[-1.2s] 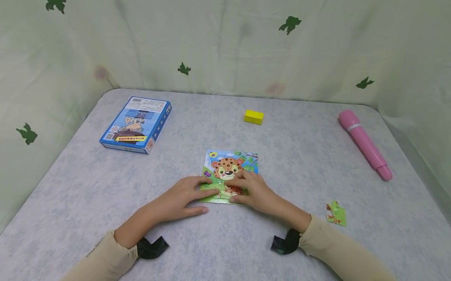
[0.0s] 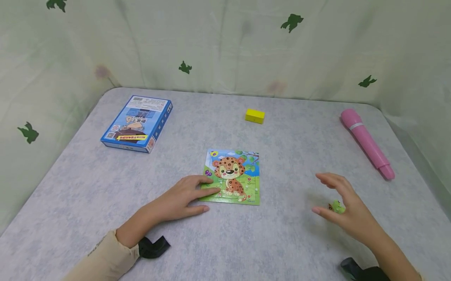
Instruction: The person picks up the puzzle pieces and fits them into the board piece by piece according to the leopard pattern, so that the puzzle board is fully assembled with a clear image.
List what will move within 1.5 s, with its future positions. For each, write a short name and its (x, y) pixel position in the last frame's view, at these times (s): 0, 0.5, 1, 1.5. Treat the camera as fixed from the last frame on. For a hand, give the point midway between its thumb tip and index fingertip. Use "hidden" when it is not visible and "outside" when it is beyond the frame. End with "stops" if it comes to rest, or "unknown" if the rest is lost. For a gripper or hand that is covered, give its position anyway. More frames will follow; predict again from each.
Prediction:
right hand: (307, 193) (325, 205) (329, 207) unknown

